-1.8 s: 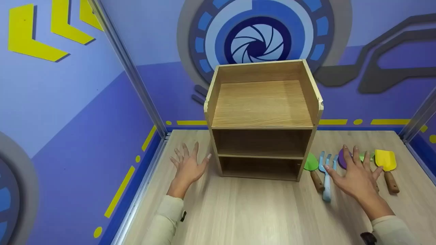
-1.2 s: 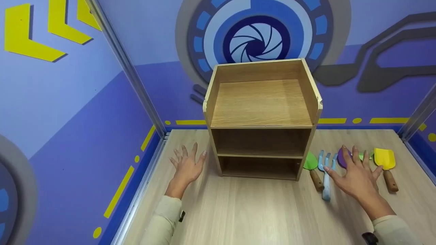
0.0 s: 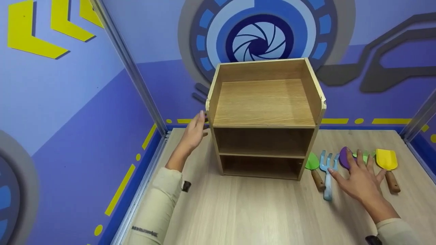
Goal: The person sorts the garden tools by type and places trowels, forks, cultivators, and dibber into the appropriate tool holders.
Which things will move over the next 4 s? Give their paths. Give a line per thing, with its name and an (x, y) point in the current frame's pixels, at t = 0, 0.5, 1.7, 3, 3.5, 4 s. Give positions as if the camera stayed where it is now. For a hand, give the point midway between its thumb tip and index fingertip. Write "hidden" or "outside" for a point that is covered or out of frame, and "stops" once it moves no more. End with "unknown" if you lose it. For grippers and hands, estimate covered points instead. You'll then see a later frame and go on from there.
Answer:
left hand: (206, 115) (213, 102) (218, 100) stops
right hand: (340, 161) (339, 161) (357, 170) (412, 192) unknown

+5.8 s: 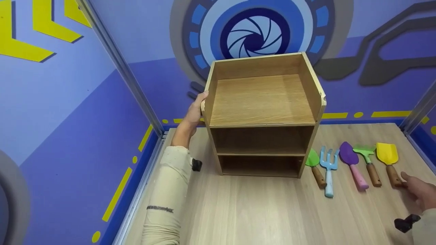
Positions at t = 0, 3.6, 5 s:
yellow scoop trowel with wooden handle: (389, 164) hidden (365, 121)

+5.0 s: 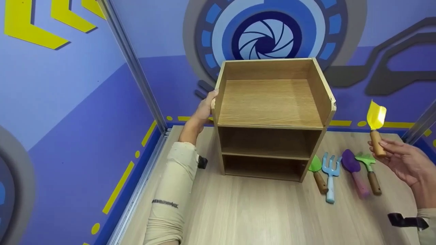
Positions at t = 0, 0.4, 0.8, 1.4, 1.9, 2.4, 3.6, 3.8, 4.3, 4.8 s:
yellow scoop trowel with wooden handle: (375, 128) (366, 115) (354, 102) (315, 99) (288, 101) (269, 99) (250, 97) (247, 97) (243, 96) (241, 96)
right hand: (380, 144) (371, 132) (360, 121) (323, 116) (293, 115) (272, 111) (251, 105) (247, 105) (243, 103) (242, 104)

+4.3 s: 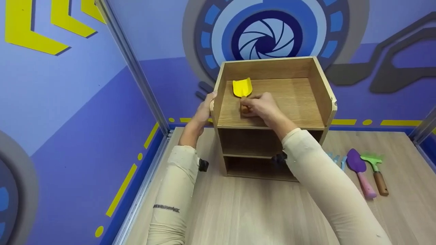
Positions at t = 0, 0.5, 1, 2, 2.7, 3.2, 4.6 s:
right hand: (244, 104) (242, 105) (242, 104) (243, 103) (250, 99) (263, 110) (370, 151)

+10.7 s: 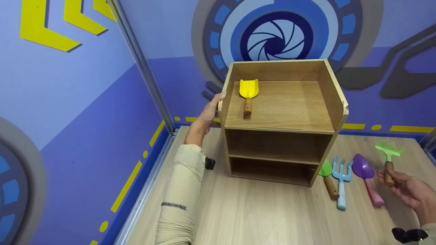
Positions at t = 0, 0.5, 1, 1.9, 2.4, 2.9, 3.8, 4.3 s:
green hand rake with wooden handle: (389, 163) (383, 139) (375, 126) (371, 116) (365, 112) (353, 111) (313, 113) (300, 108)
right hand: (387, 171) (384, 153) (377, 142) (373, 134) (368, 130) (355, 130) (317, 131) (303, 123)

